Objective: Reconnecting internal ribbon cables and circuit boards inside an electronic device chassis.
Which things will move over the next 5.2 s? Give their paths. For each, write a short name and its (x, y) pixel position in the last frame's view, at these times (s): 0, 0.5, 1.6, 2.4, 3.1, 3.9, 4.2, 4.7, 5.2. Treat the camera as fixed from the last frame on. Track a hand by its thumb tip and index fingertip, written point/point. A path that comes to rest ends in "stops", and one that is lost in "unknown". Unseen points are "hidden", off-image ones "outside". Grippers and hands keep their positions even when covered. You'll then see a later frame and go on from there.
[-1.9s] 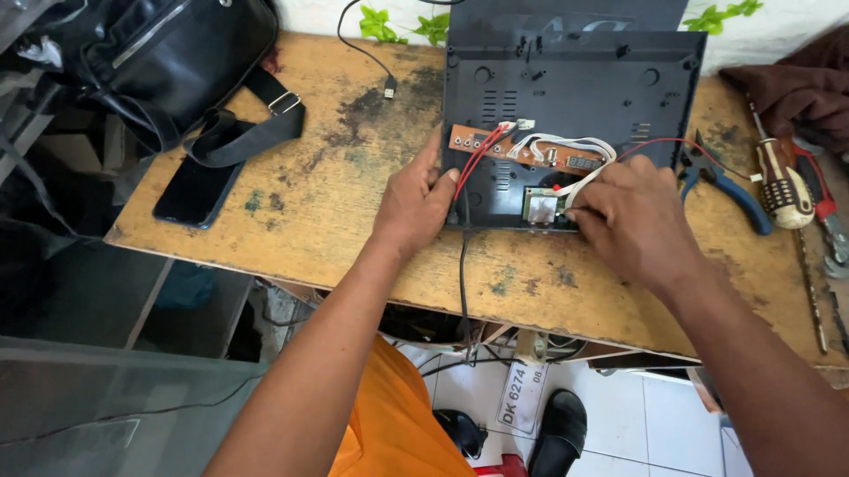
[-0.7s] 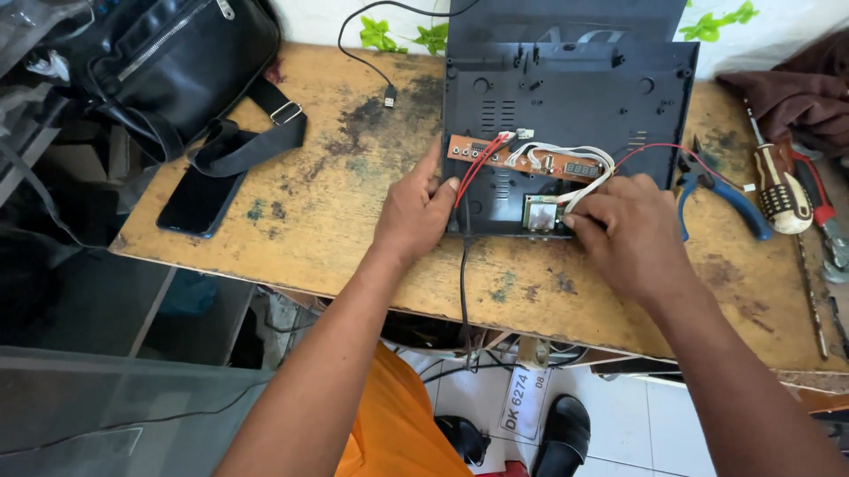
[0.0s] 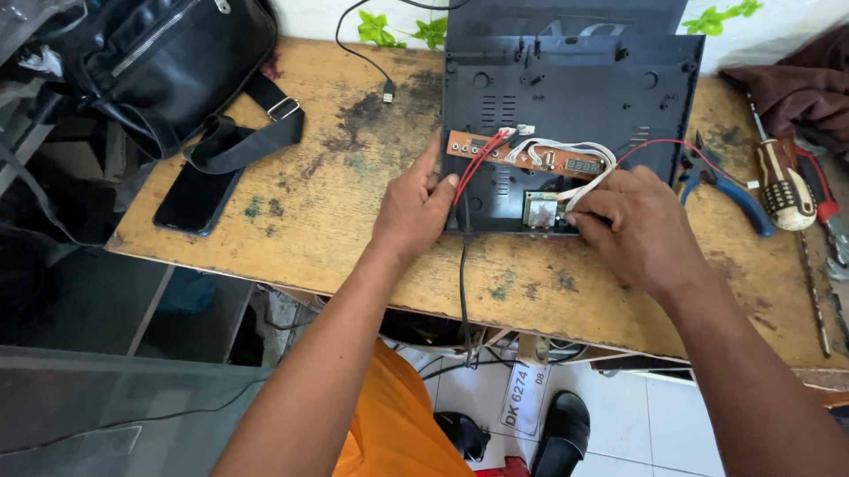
right hand: (574, 217)/(575, 216) (575, 215)/(577, 215) (574, 219)/(573, 214) (573, 221)/(574, 215) (573, 222)/(577, 222) (672, 226)/(668, 216) (650, 217)/(647, 213) (599, 213)/(607, 203) (614, 208)/(625, 177)

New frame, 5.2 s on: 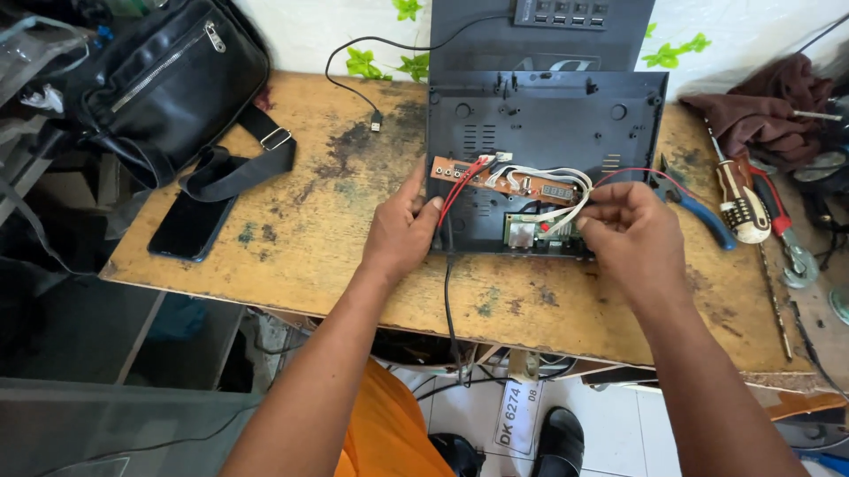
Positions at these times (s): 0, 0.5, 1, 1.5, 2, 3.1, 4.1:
right hand: (587, 227)/(596, 199) (581, 219)/(598, 196) (617, 233)/(617, 208) (627, 225)/(626, 223) (605, 239)/(606, 239) (621, 246)/(623, 242) (589, 249)/(584, 235)

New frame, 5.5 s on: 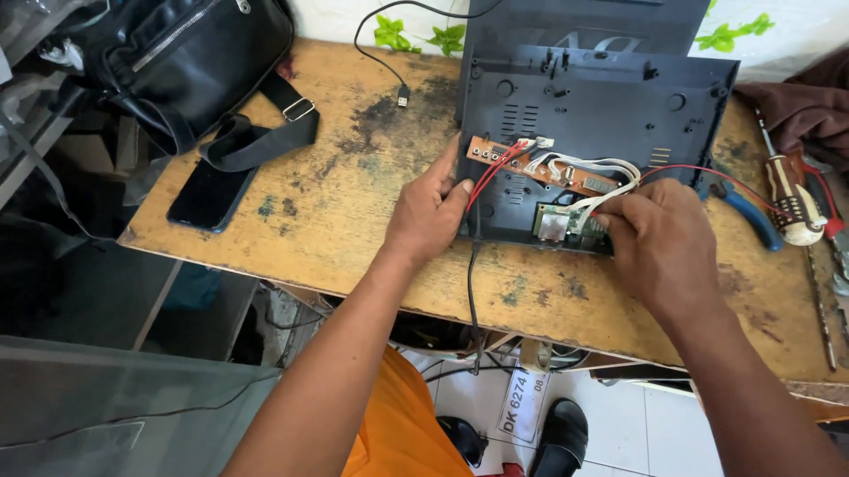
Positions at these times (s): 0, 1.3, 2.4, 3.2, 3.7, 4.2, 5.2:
right hand: (602, 216)/(601, 211) (593, 221)/(600, 217) (610, 205)/(609, 226) (612, 219)/(621, 220) (624, 230)/(638, 206) (777, 234)/(803, 210) (691, 256)/(684, 254)

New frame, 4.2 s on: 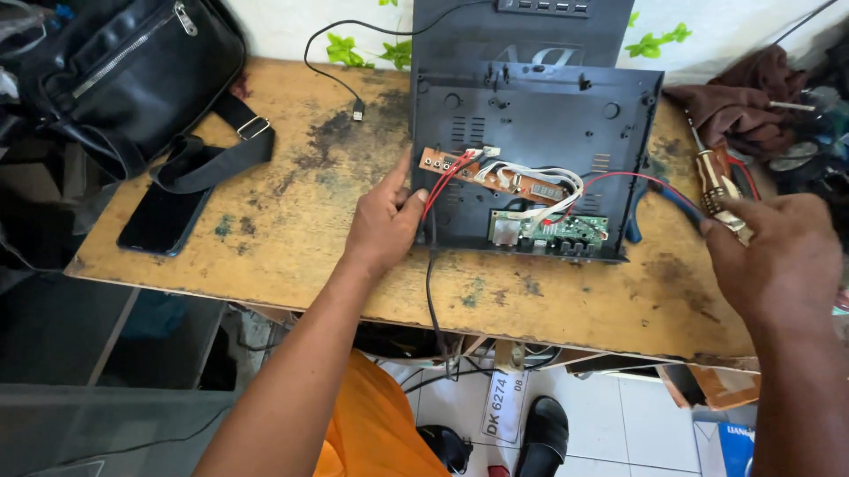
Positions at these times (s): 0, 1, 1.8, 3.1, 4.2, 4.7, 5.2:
thin red and black wire with connectors: (629, 174) (629, 171) (632, 172) (625, 164) (592, 153) (582, 146) (572, 142)
right hand: (708, 222)/(728, 199) (634, 247)/(628, 246) (616, 257)/(627, 260) (605, 259)/(596, 252) (550, 225)/(553, 215) (544, 222)/(547, 217) (544, 224)/(546, 216)

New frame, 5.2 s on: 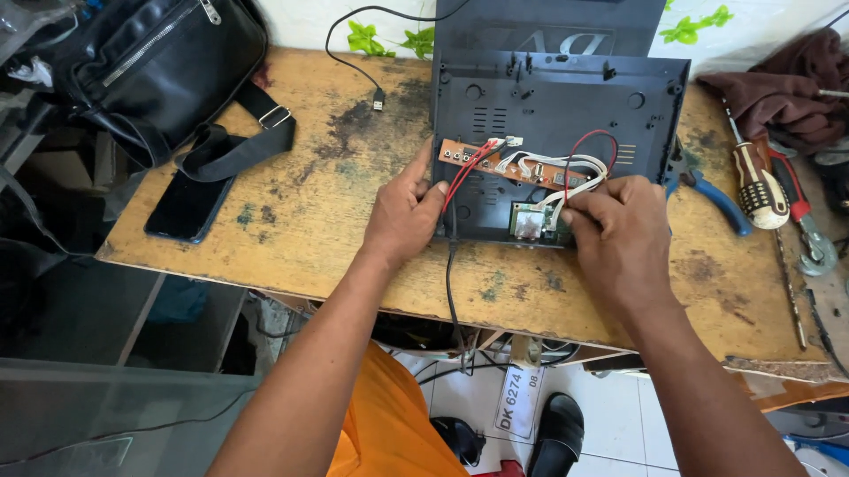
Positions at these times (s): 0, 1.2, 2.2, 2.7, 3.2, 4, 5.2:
thin red and black wire with connectors: (600, 131) (603, 134) (604, 132) (602, 131) (603, 129) (604, 127) (630, 148)
right hand: (568, 216)/(570, 209) (566, 209)/(570, 211) (566, 216)/(572, 211) (565, 219)/(571, 212) (575, 214)/(576, 206) (571, 212)/(572, 202) (597, 216)/(591, 216)

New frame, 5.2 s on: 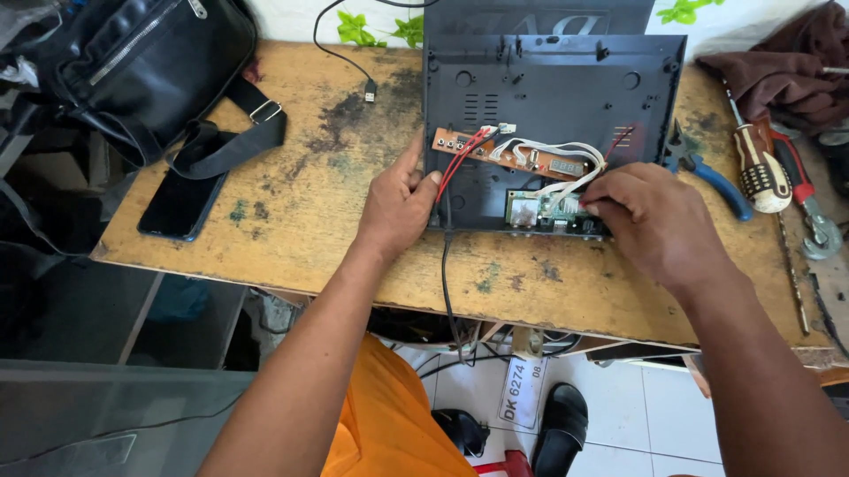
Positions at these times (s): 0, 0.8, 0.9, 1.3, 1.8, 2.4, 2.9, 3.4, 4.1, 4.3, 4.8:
thin red and black wire with connectors: (626, 133) (656, 124) (659, 123) (664, 123) (663, 124) (665, 123) (672, 122) (673, 140) (653, 145) (654, 147) (663, 146)
right hand: (594, 203)/(588, 204) (600, 200)/(597, 195) (605, 197)/(601, 194) (618, 187)/(615, 184) (602, 199)/(599, 196) (579, 194)/(575, 199) (574, 191)/(573, 198) (572, 193)/(566, 198) (574, 205)/(554, 204) (574, 202)/(557, 209) (579, 200)/(565, 202)

